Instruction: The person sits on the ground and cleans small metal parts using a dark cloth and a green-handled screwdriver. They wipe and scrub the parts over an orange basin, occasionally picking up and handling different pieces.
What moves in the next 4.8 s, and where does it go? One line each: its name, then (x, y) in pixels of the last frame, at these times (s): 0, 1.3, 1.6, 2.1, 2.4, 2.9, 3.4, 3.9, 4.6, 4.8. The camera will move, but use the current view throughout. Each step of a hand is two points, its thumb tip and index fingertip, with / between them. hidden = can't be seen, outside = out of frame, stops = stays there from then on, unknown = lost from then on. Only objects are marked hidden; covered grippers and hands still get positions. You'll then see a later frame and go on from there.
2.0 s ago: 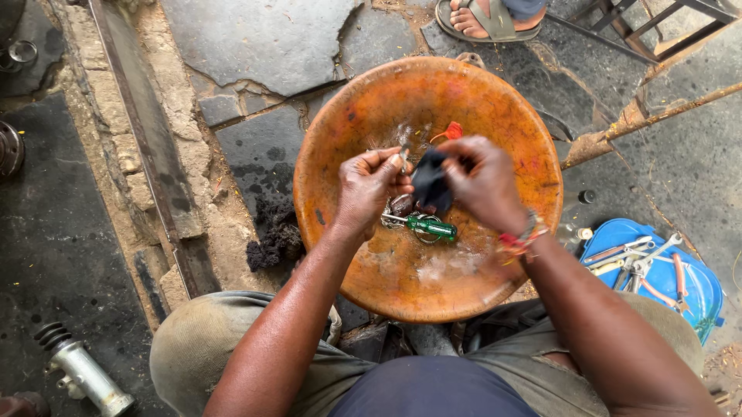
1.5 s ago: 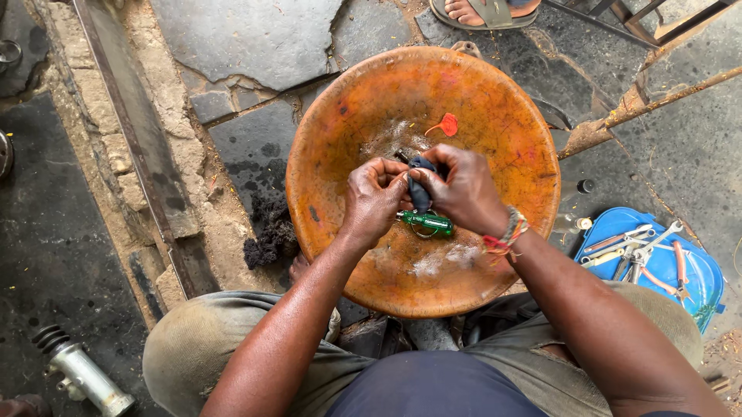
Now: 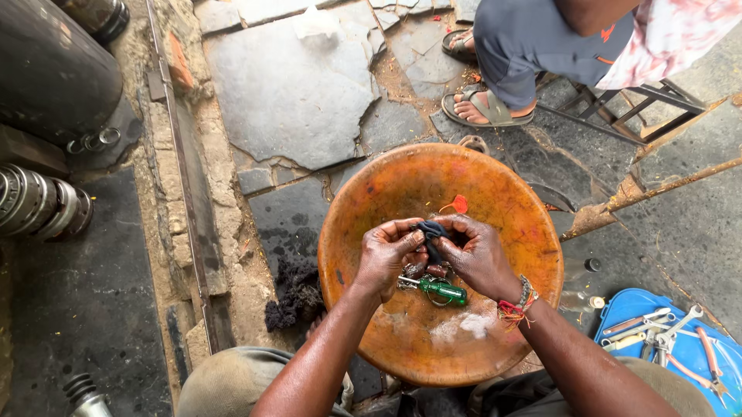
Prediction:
dark cloth: (434, 237) (485, 221) (446, 224) hidden hidden hidden hidden (460, 239) stops
small silver metal part: hidden (410, 236) (413, 235) (416, 233) (419, 232) (426, 231) (445, 233) (464, 218) (475, 221) hidden
left hand: (417, 234)/(420, 224) (419, 242)/(421, 220) (431, 254)/(431, 235) (433, 246)/(438, 242) (419, 230)/(422, 225) (427, 227)/(424, 216) (442, 244)/(440, 207) (428, 240)/(430, 213) (429, 253)/(418, 257) (413, 265)/(412, 272)
right hand: (435, 244)/(428, 229) (484, 202)/(474, 201) (434, 228)/(423, 226) (428, 224)/(421, 237) (455, 224)/(455, 225) (434, 245)/(423, 229) (450, 236)/(439, 227) (467, 226)/(461, 219) (472, 229)/(464, 220) (482, 232)/(472, 226)

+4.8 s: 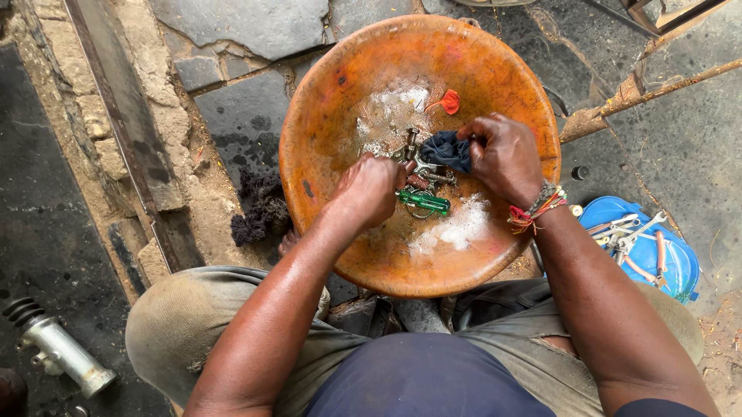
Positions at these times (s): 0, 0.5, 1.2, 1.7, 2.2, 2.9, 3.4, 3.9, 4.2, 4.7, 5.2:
green-handled screwdriver: (417, 199) (420, 181) (446, 163) (472, 170) (537, 169) (420, 164) (429, 129) (409, 126) (401, 139) (401, 140) (420, 130)
dark oily metal part: hidden hidden hidden hidden hidden hidden hidden hidden (390, 153) (385, 155) (379, 164)
left hand: (393, 179)/(391, 188) (403, 168)/(394, 172) (412, 157)/(414, 145) (371, 210)/(361, 192) (383, 181)/(384, 174) (368, 162)/(375, 154) (382, 188)/(389, 180) (382, 166)/(383, 159) (389, 157)/(396, 152) (402, 154)/(401, 148) (377, 136)/(376, 139)
right hand: (474, 142)/(463, 135) (471, 151)/(458, 145) (460, 175)/(464, 162) (479, 187)/(490, 168) (539, 208)/(532, 203) (435, 180)/(435, 173) (418, 151)/(438, 150) (409, 146)/(429, 149) (393, 169)/(405, 161) (397, 174)/(405, 155) (427, 148)/(429, 141)

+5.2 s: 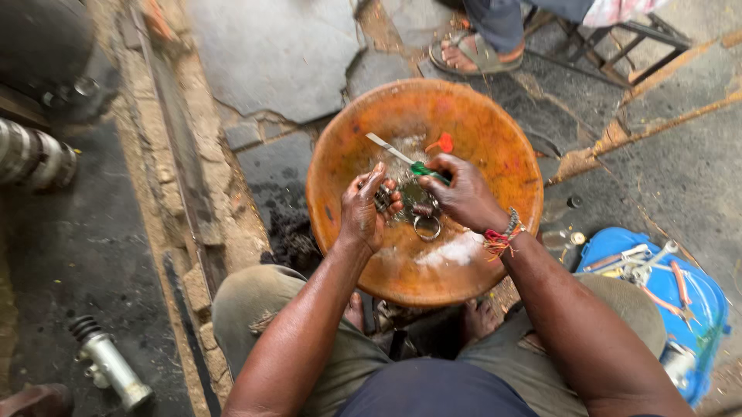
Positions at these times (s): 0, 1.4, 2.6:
green-handled screwdriver: (414, 166) (362, 200) (386, 211)
left hand: (380, 174)/(380, 177) (379, 176)/(372, 176) (414, 192)/(410, 192)
right hand: (422, 180)/(424, 175) (419, 234)/(423, 225) (429, 195)/(422, 179)

